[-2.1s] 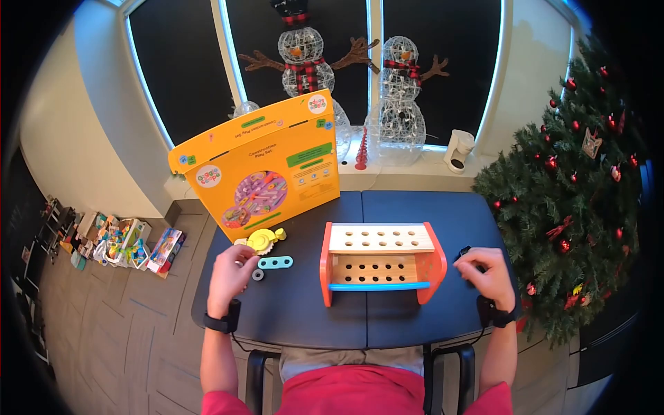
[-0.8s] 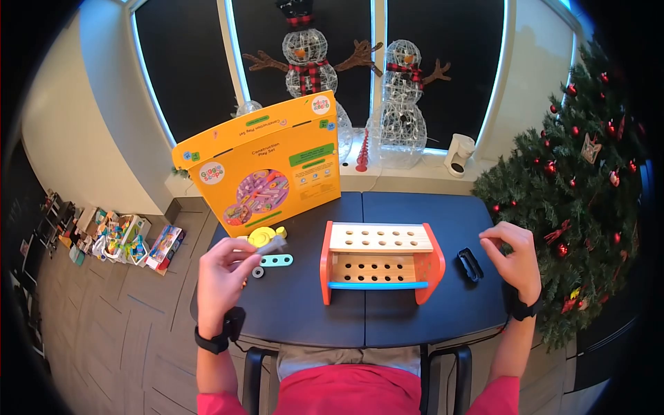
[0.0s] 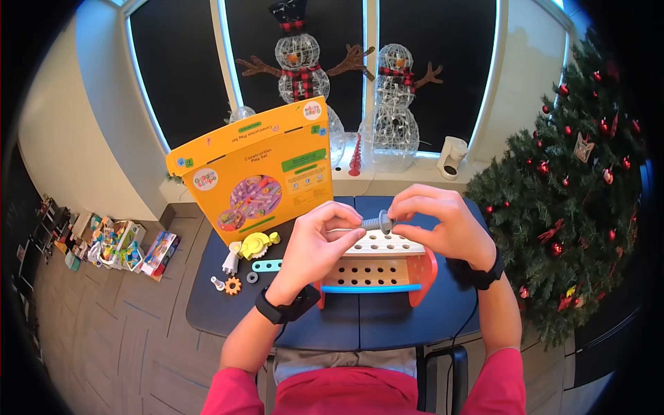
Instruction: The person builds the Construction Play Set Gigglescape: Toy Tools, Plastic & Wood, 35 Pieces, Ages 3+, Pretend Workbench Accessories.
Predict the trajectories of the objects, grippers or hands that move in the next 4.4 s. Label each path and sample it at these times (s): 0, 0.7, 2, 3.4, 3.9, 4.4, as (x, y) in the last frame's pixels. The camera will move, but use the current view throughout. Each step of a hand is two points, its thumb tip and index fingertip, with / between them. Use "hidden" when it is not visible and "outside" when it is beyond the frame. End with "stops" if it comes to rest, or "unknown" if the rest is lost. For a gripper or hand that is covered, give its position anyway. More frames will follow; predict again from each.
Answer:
gray toy bolt: (378, 223) (393, 222) (388, 234) stops
gray toy nut: (252, 278) (252, 278) (255, 277) (309, 269) (381, 277) (377, 266)
left hand: (361, 232)/(357, 220) (317, 230)/(314, 222) (257, 283)/(250, 274) (313, 279)/(306, 255) (385, 286)/(389, 267) (384, 270)/(381, 261)
right hand: (398, 229)/(394, 212) (406, 217)/(396, 213) (394, 235)/(382, 229) stops

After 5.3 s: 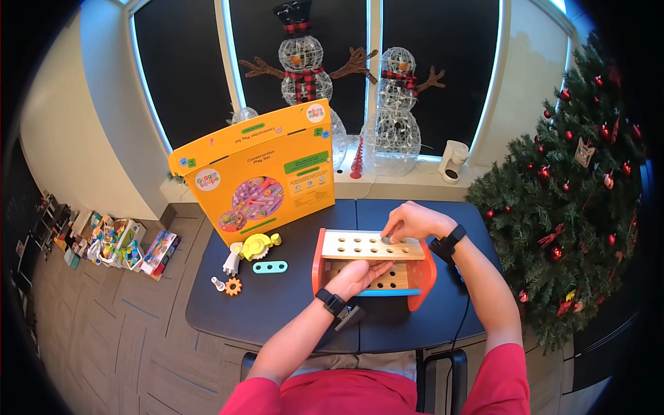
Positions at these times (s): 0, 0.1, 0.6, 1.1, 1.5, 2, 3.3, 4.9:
left hand: (376, 247)/(385, 245) (375, 246)/(384, 245) (376, 247)/(384, 248) (372, 245)/(382, 244) (367, 240)/(379, 239) (362, 242)/(368, 239) (368, 247)/(369, 240) (382, 258)/(384, 246)

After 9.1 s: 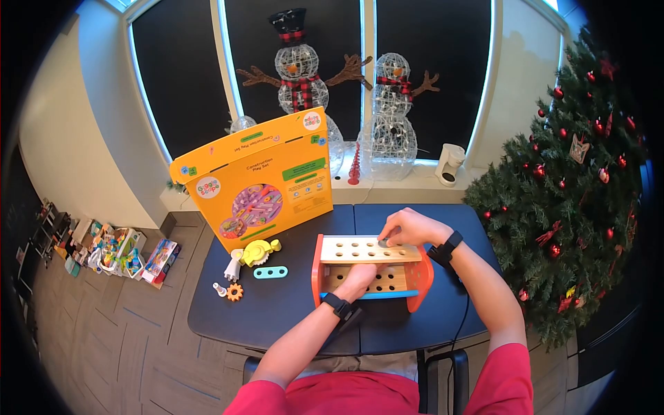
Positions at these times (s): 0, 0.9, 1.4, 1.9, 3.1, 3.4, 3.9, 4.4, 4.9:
gray toy bolt: (383, 243) (382, 243) (383, 242) (386, 242) (386, 242) (386, 242) (387, 250) (387, 272) (386, 287)
left hand: (383, 255)/(386, 247) (381, 254)/(387, 248) (389, 264)/(387, 266) (371, 278)/(371, 266) (318, 249)/(321, 257) (318, 251)/(323, 254) (316, 268)/(316, 244) (317, 288)/(309, 242) (316, 294)/(314, 251)
right hand: (390, 242)/(380, 235) (391, 242)/(381, 235) (391, 243)/(380, 236) (406, 238)/(399, 222) (425, 246)/(416, 249) (424, 248)/(416, 251) (422, 269)/(421, 242) (418, 294)/(425, 238) (414, 299)/(419, 247)

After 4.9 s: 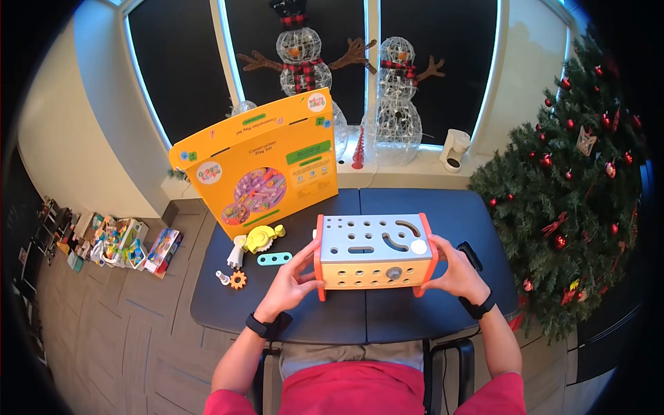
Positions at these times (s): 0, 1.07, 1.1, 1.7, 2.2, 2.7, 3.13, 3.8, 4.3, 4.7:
teal three-hole strip: (274, 259) (274, 259) (274, 259) (278, 260) (278, 252) (341, 249) (355, 261) stops
left hand: (322, 282)/(320, 237) (289, 268)/(289, 245) (286, 266)/(286, 246) (272, 266)/(277, 256) (276, 259)/(275, 245) (332, 258)/(337, 232) (353, 269)/(358, 244) (350, 268)/(357, 236) (347, 268)/(356, 234) (342, 264)/(347, 231)
right hand: (422, 287)/(428, 233) (438, 268)/(438, 239) (440, 266)/(440, 238) (449, 247)/(449, 228) (445, 227)/(444, 213) (383, 258)/(381, 241) (373, 269)/(375, 254) stops

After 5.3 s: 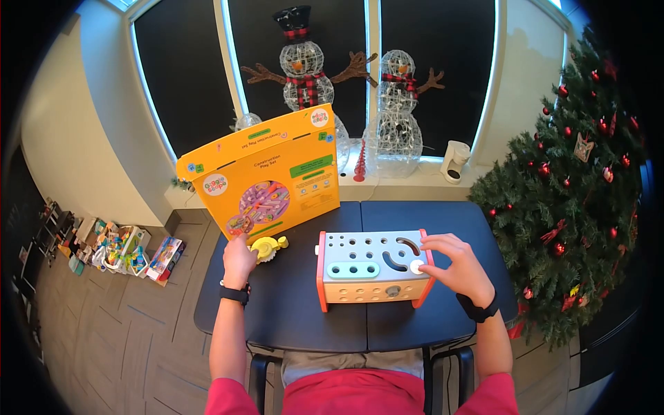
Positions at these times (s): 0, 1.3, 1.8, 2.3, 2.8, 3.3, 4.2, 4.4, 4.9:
yellow toy circular saw: (261, 249) (266, 223) (312, 213) (335, 222) (336, 232) stops
left hand: (254, 248)/(248, 236) (251, 238)/(242, 223) (313, 220)/(307, 198) (329, 224)/(324, 201) (334, 239)/(327, 208) (334, 237)/(332, 215) (330, 241)/(328, 218) (321, 245)/(315, 222) (240, 271)/(234, 256)

